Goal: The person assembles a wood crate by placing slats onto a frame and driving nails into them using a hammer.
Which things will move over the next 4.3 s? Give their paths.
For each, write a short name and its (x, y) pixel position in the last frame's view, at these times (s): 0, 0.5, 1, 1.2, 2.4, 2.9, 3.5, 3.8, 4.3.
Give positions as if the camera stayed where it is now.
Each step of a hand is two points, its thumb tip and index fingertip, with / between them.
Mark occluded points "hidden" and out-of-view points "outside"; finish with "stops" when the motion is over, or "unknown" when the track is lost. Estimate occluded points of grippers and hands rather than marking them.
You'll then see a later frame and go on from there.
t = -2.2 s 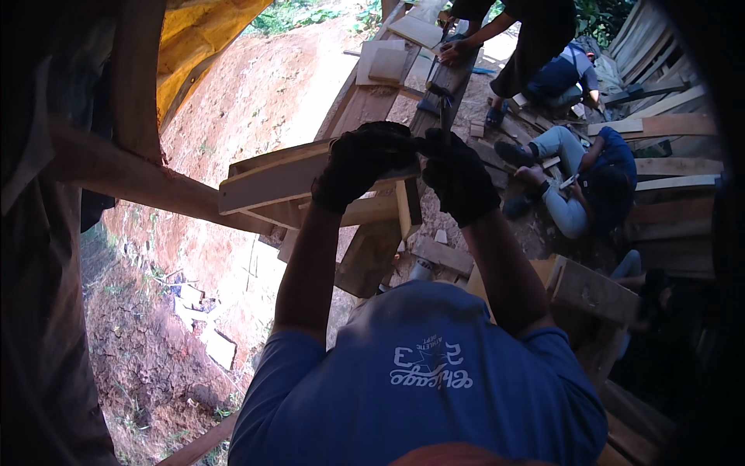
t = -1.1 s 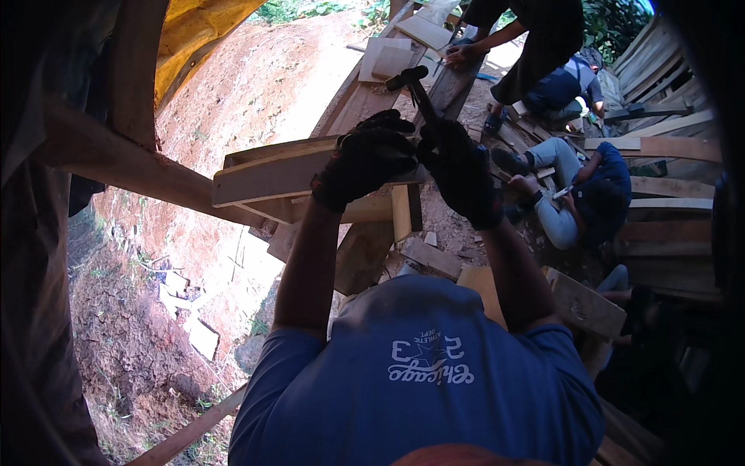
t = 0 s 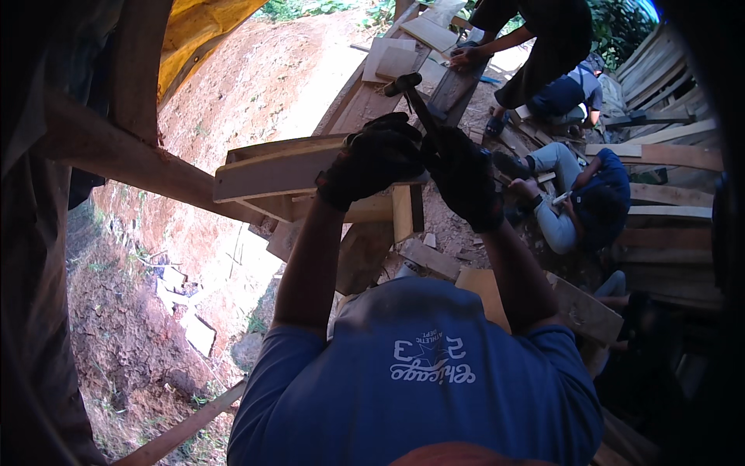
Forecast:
hammer: (420, 112) (400, 116) (399, 112) (398, 113) (441, 113) (456, 118) (451, 145) (451, 139) (463, 108)
right hand: (426, 158)/(427, 138) (429, 153)/(424, 136) (430, 154)/(424, 136) (430, 154)/(422, 134) (472, 156)/(461, 130) (497, 157)/(480, 139) (494, 162)/(480, 139) (493, 159)/(477, 132) (498, 157)/(485, 133)

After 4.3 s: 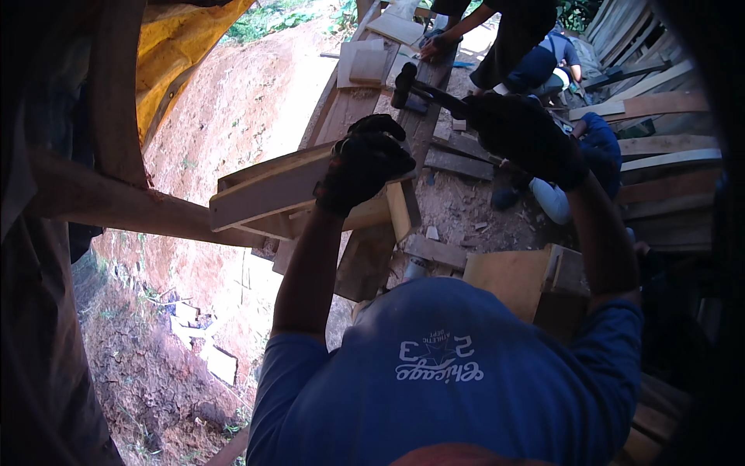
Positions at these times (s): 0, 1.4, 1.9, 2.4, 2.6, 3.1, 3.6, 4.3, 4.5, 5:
hammer: (440, 99) (442, 115) (446, 110) (438, 123) (441, 105) (450, 77) (443, 101) (440, 136) (446, 82) (437, 130)
left hand: (404, 166)/(404, 162) (406, 167)/(405, 161) (399, 165)/(405, 155) (386, 173)/(385, 128) (373, 167)/(385, 127) (375, 165)/(385, 132) (375, 164)/(386, 133) (400, 178)/(388, 131) (412, 174)/(385, 129) (407, 169)/(414, 157)
right hand: (482, 142)/(466, 120) (492, 151)/(468, 116) (490, 152)/(474, 124) (483, 139)/(465, 117) (484, 140)/(465, 115) (495, 136)/(475, 107) (497, 150)/(476, 113) (495, 144)/(470, 120) (495, 133)/(473, 106) (517, 129)/(502, 97)

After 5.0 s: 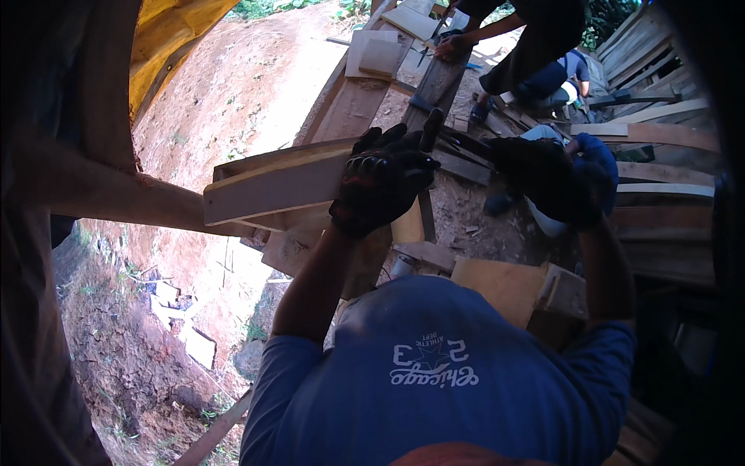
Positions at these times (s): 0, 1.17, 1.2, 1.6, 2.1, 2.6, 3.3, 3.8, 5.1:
hammer: (463, 142) (484, 86) (487, 82) (474, 105) (485, 86) (487, 79) (468, 124) (464, 143) (484, 97)
left hand: (424, 177)/(432, 166) (419, 162)/(430, 155) (418, 161)/(430, 154) (412, 159)/(423, 143) (422, 164)/(430, 157) (420, 165)/(429, 158) (422, 162)/(431, 154) (421, 159)/(428, 152) (384, 163)/(387, 123)
right hand: (545, 156)/(536, 121) (517, 154)/(503, 121) (515, 159)/(501, 126) (514, 159)/(501, 125) (518, 159)/(502, 127) (515, 159)/(497, 128) (512, 171)/(502, 143) (512, 166)/(504, 141) (517, 167)/(507, 133)

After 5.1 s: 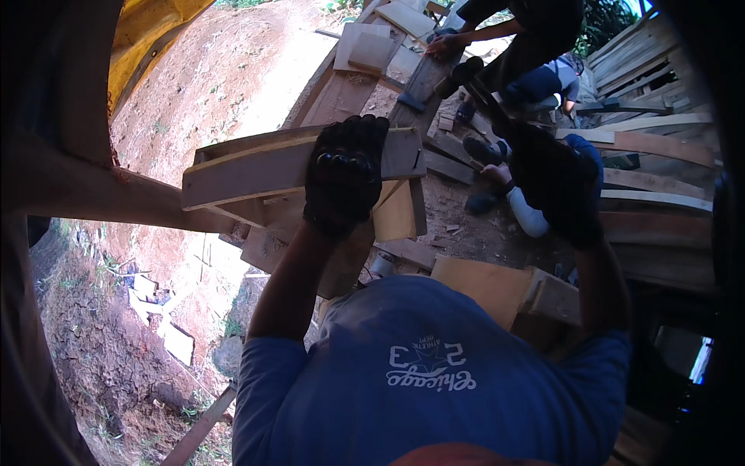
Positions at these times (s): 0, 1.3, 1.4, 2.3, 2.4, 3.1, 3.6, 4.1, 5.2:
hammer: (485, 101) (506, 203) (495, 196) (444, 174) (425, 154) (425, 149) (454, 128) (438, 124) (419, 113)
wooden slatted crate: (305, 189) (305, 213) (304, 196) (311, 147) (309, 146) (312, 151) (304, 152) (312, 148) (318, 150)
metal nail: (418, 160) (425, 194) (422, 172) (386, 63) (385, 62) (388, 67) (384, 66) (379, 72) (383, 76)
left hand: (375, 163)/(382, 121) (375, 182)/(369, 157) (371, 165)/(368, 146) (345, 72)/(343, 68) (344, 71)/(341, 66) (346, 73)/(344, 69) (350, 85)/(340, 68) (365, 91)/(342, 77) (363, 85)/(350, 75)
right hand: (514, 175)/(507, 140) (497, 239)/(502, 230) (496, 210)/(501, 206) (435, 195)/(444, 179) (425, 185)/(433, 170) (417, 176)/(420, 167) (436, 155)/(425, 147) (430, 144)/(421, 134) (385, 143)/(405, 138)

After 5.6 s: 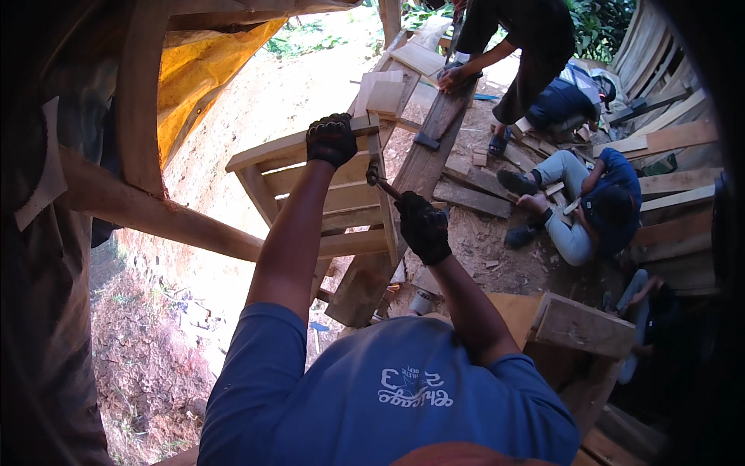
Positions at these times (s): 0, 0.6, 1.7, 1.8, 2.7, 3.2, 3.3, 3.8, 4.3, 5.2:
hammer: (388, 188) (388, 193) (409, 153) (401, 154) (413, 153) (461, 179) (458, 166) (449, 189) (475, 105) (481, 114)
wooden slatted crate: (320, 190) (316, 196) (309, 237) (308, 239) stops
metal nail: (369, 119) (366, 124) (389, 211) (389, 210) (385, 218) stops
left hand: (347, 130)/(347, 124) (346, 148)/(347, 122) (357, 236)/(357, 191) (356, 229)/(355, 186) (409, 275)/(363, 208) (409, 278)/(367, 213) stops
right hand: (401, 213)/(403, 206) (410, 214)/(408, 209) (402, 184)/(398, 177) (399, 185)/(394, 178) (430, 188)/(422, 178) (510, 206)/(502, 184) (501, 207)/(493, 178) (506, 206)/(494, 180) (487, 197)/(482, 178) (486, 204)/(484, 178)

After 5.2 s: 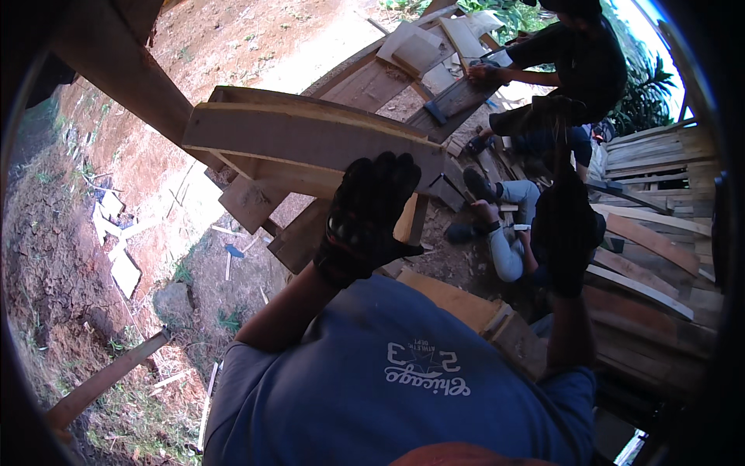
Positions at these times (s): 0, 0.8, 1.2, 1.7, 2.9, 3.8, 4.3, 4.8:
hammer: (561, 144) (529, 154) (545, 161) (557, 150) (578, 160) (504, 181) (574, 165) (529, 167)
right hand: (523, 215)/(529, 193) (517, 222)/(530, 192) (492, 226)/(501, 200) (506, 226)/(515, 198) (542, 213)/(537, 183) (514, 220)/(518, 193) (519, 220)/(522, 197) (526, 218)/(536, 189)

